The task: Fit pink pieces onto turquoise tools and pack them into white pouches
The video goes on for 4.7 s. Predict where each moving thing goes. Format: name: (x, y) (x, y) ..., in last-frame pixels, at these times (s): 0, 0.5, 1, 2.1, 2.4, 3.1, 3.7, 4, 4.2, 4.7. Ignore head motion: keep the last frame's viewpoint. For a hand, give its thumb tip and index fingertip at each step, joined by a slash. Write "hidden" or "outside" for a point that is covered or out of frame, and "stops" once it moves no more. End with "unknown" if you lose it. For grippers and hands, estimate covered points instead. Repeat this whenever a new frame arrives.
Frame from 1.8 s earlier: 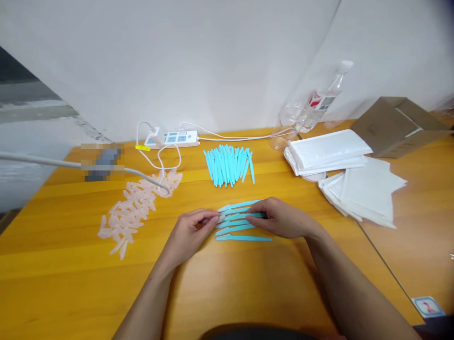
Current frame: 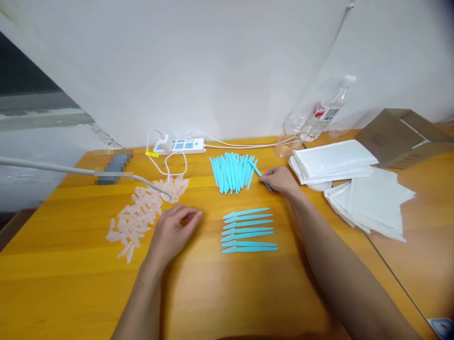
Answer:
turquoise plastic tool: (260, 175) (248, 208) (247, 213) (251, 255) stops
turquoise plastic tool: hidden hidden hidden hidden (254, 174) (268, 173) (274, 185) (262, 196) (253, 208) (246, 216)
translucent pink cap: hidden (180, 208) (219, 218) hidden hidden (228, 257) stops
translucent pink cap: hidden hidden hidden hidden hidden hidden hidden (180, 209) (200, 213) (225, 219)
left hand: (200, 215)/(200, 216) (178, 210)/(180, 210) (214, 225)/(220, 220) (230, 268)/(237, 258) (230, 267)/(237, 264) (175, 226)/(177, 222) (174, 210)/(176, 208) (182, 212)/(182, 214) (199, 218)/(198, 217) (221, 228)/(225, 226)
right hand: (260, 179)/(263, 182) (262, 210)/(262, 212) (257, 215)/(258, 220) (263, 213)/(266, 218) (263, 210)/(265, 215) (267, 177)/(271, 177) (278, 192)/(278, 191) (268, 200)/(267, 201) (258, 211)/(257, 213) (254, 222)/(253, 224)

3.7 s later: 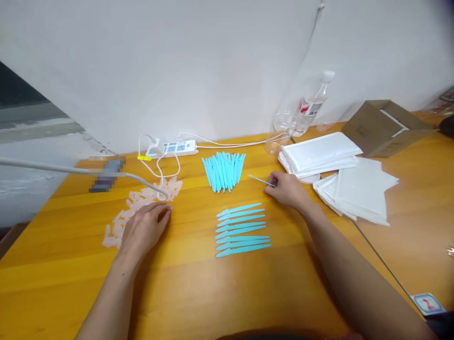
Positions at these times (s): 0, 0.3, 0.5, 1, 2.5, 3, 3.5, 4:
turquoise plastic tool: (264, 181) (253, 192) (244, 204) (238, 212) (250, 258) (242, 259) stops
translucent pink cap: hidden (174, 211) (194, 214) (218, 217) (230, 262) stops
left hand: (168, 212)/(170, 210) (176, 214)/(176, 215) (192, 217)/(192, 217) (214, 226)/(217, 223) (227, 270)/(234, 265) (188, 201)/(190, 201) (214, 207)/(213, 204) (221, 219)/(218, 206)
right hand: (268, 187)/(269, 187) (259, 196)/(257, 197) (249, 207)/(248, 209) (246, 218)/(244, 220) (254, 195)/(259, 203) (262, 186)/(264, 194) (258, 189)/(262, 195) (257, 191)/(261, 196)

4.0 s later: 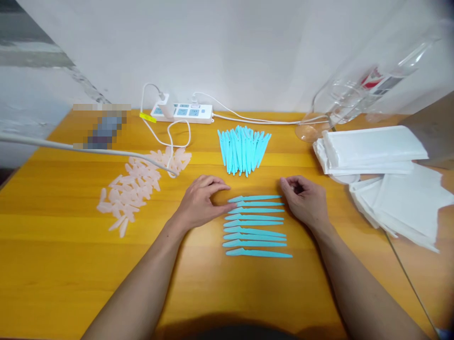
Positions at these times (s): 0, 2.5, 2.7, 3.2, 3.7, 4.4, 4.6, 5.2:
turquoise plastic tool: (255, 198) (255, 198) (255, 198) (266, 197) (259, 184) hidden hidden hidden
turquoise plastic tool: (257, 204) (257, 204) (257, 204) (257, 204) (257, 204) (262, 205) (262, 203) (258, 195)
white pouch: (403, 206) (378, 265) (367, 290) (353, 257) (343, 238) (344, 228) (344, 231) (324, 229)
left hand: (234, 205)/(232, 190) (361, 316)/(322, 230) (325, 260)/(321, 236) (273, 198)/(271, 195) (257, 169)/(243, 142) (268, 206)/(267, 207) (262, 196)/(265, 198) (251, 191)/(233, 168)
right hand: (282, 181)/(284, 188) (396, 278)/(402, 285) (327, 295)/(328, 254) (322, 254)/(315, 222) (304, 238)/(299, 207) (301, 223)/(303, 185) (300, 224)/(296, 199) (285, 224)/(283, 202)

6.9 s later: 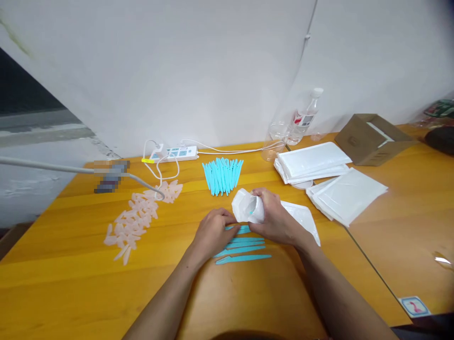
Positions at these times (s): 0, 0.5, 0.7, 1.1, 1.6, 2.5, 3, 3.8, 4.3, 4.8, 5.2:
turquoise plastic tool: (240, 231) (240, 231) (240, 231) (240, 231) (202, 202) hidden hidden hidden hidden hidden hidden
turquoise plastic tool: (242, 240) (242, 240) (242, 240) (242, 240) (242, 240) (240, 236) (219, 208) hidden hidden hidden hidden
turquoise plastic tool: (240, 245) (240, 245) (240, 245) (240, 245) (240, 245) (240, 245) (240, 245) (217, 224) (218, 209) hidden hidden
turquoise plastic tool: (239, 250) (239, 250) (239, 250) (239, 250) (239, 250) (239, 250) (239, 250) (239, 250) (239, 250) (242, 248) (196, 223)
translucent pink cap: (219, 254) (219, 254) (219, 254) (219, 254) (219, 254) (219, 254) (219, 254) (219, 254) (219, 254) (213, 245) (209, 237)
left hand: (236, 224)/(239, 224) (204, 202)/(194, 180) (203, 199)/(181, 178) (230, 215)/(235, 210) (200, 199)/(188, 181) (232, 237)/(238, 237) (213, 206)/(206, 193) (213, 231)/(215, 223) (216, 208)/(194, 192) (242, 251)/(247, 247) (198, 224)/(181, 199)
right hand: (253, 222)/(250, 200) (252, 224)/(249, 201) (251, 226)/(247, 204) (253, 223)/(251, 202) (253, 225)/(251, 201) (250, 225)/(251, 187) (250, 228)/(247, 186) (252, 224)/(254, 184) (250, 229)/(247, 188) stops

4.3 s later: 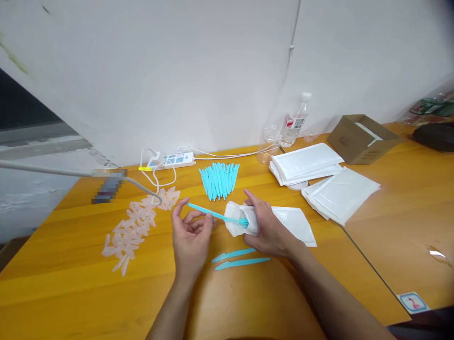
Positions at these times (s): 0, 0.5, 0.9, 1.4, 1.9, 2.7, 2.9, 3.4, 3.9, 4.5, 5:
turquoise plastic tool: (236, 253) (242, 252) (194, 228) hidden hidden hidden hidden hidden hidden hidden hidden
turquoise plastic tool: (243, 263) (243, 263) (243, 263) (243, 263) (234, 252) (195, 224) (197, 215) hidden hidden hidden hidden
white pouch: (273, 224) (274, 222) (274, 222) (273, 224) (273, 223) (276, 220) (272, 223) (267, 205) (339, 157) (312, 161) (311, 160)
translucent pink cap: (219, 258) (213, 249) (208, 242) hidden hidden hidden hidden hidden hidden hidden hidden
translucent pink cap: (222, 266) (222, 266) (222, 266) hidden hidden (211, 238) (225, 215) hidden hidden hidden hidden
left hand: (214, 213)/(192, 198) (241, 255)/(246, 251) (196, 229)/(179, 205) (228, 234)/(227, 216) (212, 252)/(213, 231) (196, 226)/(191, 214) (195, 219)/(170, 201) (251, 252)/(208, 196) (254, 268)/(239, 219) (242, 269)/(242, 240) (240, 263)/(243, 243)
right hand: (248, 232)/(244, 191) (249, 230)/(246, 190) (250, 230)/(246, 189) (244, 234)/(240, 195) (248, 232)/(244, 192) (250, 226)/(249, 189) (248, 229)/(247, 189) (249, 215)/(268, 157) (319, 161)/(307, 163) (288, 171)/(286, 162) (217, 181)/(223, 179)

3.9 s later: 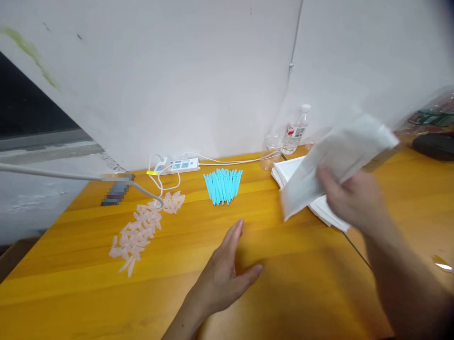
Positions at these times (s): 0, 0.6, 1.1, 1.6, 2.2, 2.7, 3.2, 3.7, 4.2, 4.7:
white pouch: (335, 165) (313, 168) stops
turquoise plastic tool: hidden hidden hidden (227, 181) (235, 230) (237, 223) (237, 223) (236, 223) (235, 220) (232, 218)
translucent pink cap: hidden hidden hidden hidden (180, 220) (205, 222) (210, 221) (221, 224) hidden hidden
left hand: (257, 271)/(242, 223) (245, 272)/(245, 244) (243, 267)/(246, 247) (200, 243)/(204, 231) (180, 221)/(181, 221) (200, 220)/(202, 220) (208, 220)/(212, 218) (214, 225)/(218, 225) (226, 226)/(230, 217) (224, 221)/(228, 215)
right hand: (317, 169)/(306, 170) (289, 178)/(288, 169) (221, 186)/(226, 184) (223, 184)/(224, 186) (240, 229)/(240, 235) (240, 224)/(240, 229) (239, 221)/(240, 228) (240, 222)/(240, 228) (239, 223)/(237, 223) (238, 219)/(235, 216)

